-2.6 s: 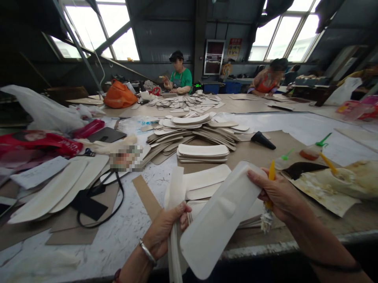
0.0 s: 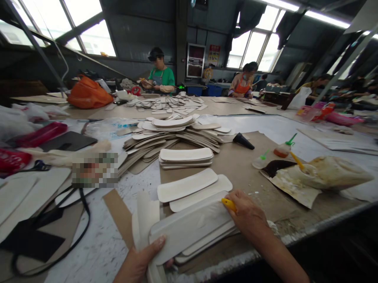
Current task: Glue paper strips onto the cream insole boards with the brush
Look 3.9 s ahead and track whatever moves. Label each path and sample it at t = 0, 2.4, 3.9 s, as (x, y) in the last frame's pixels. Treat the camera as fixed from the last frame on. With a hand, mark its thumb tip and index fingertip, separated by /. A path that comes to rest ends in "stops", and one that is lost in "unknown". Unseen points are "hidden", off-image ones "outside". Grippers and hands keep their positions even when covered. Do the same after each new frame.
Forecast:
yellow glue brush: (230, 205) (263, 215) (272, 211)
bundle of paper strips: (146, 232) (146, 231) (152, 222)
cream insole board: (192, 226) (207, 224) (219, 212)
left hand: (168, 234)/(169, 235) (163, 235)/(171, 233) (171, 218)/(171, 223)
right hand: (233, 206)/(225, 203) (237, 199)/(242, 211) (250, 196)/(246, 197)

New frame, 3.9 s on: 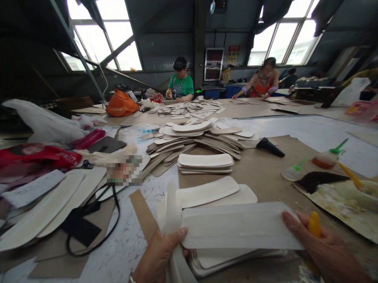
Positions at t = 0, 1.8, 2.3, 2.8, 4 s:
yellow glue brush: (313, 238) (292, 171) (334, 198) (355, 212) (237, 242)
bundle of paper strips: (172, 228) (207, 170) (228, 163) (236, 136) (175, 249)
cream insole board: (241, 226) (238, 182) (254, 167) (257, 169) (257, 169)
left hand: (190, 226)/(190, 231) (223, 175)/(218, 183) (240, 155)/(239, 158) (238, 134)/(235, 135) (197, 243)/(191, 255)
right hand: (281, 214)/(276, 215) (290, 170)/(288, 173) (324, 190)/(323, 199) (332, 200)/(337, 214) (222, 235)/(227, 243)

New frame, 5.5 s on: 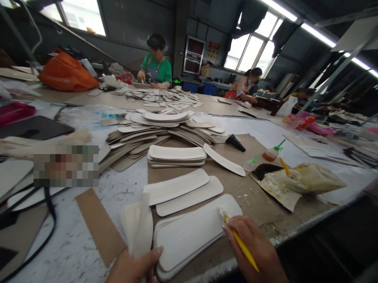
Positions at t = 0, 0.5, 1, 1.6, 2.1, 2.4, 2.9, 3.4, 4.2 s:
yellow glue brush: (237, 239) (207, 226) (176, 213) (201, 233) (249, 242) (199, 259) (204, 245) (206, 251) (192, 226)
bundle of paper strips: hidden (122, 248) (138, 258) (139, 278) (139, 277) (161, 259) (105, 282) (132, 267) (158, 270)
translucent paper strip: hidden hidden (150, 241) (162, 254) outside outside outside outside (180, 238)

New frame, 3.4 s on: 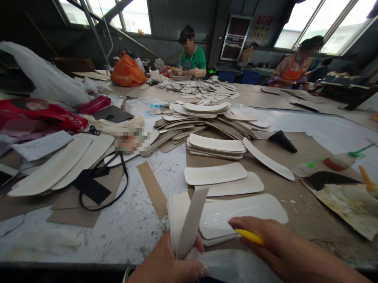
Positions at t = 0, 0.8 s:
yellow glue brush: (251, 237) (233, 211)
bundle of paper strips: (184, 224) (202, 235)
translucent paper strip: (230, 266) (220, 218)
left hand: (206, 276)/(199, 255) (193, 243)/(198, 248)
right hand: (242, 241)/(225, 231) (225, 220)/(235, 226)

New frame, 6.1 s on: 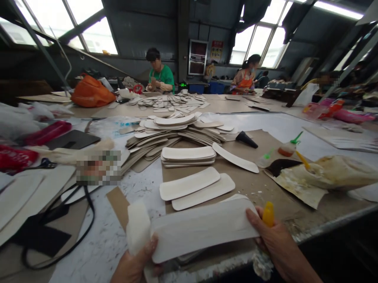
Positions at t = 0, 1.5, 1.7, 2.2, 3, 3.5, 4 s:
yellow glue brush: (268, 224) (250, 185) (242, 175) (227, 168) (228, 175) (247, 196) (225, 223)
bundle of paper strips: (139, 236) (147, 204) (150, 197) (151, 199) (150, 226) (154, 231) (157, 235)
cream insole board: (205, 228) (199, 196) (197, 187) (198, 183) (199, 187) stops
cream insole board: hidden (213, 215) (213, 215) (213, 215) (226, 219) (216, 221) (208, 221)
translucent paper strip: (205, 233) (199, 200) (197, 190) (198, 184) (199, 189) stops
left hand: (162, 233)/(160, 245) (166, 202)/(164, 208) (167, 194)/(166, 201) (165, 191)/(165, 204) (170, 228)/(169, 232) (177, 234)/(173, 239) (179, 240)/(176, 249)
right hand: (245, 210)/(248, 218) (232, 183)/(241, 191) (227, 170)/(229, 178) (224, 169)/(229, 177) (229, 178)/(231, 175) (247, 197)/(249, 205) (221, 207)/(213, 224)

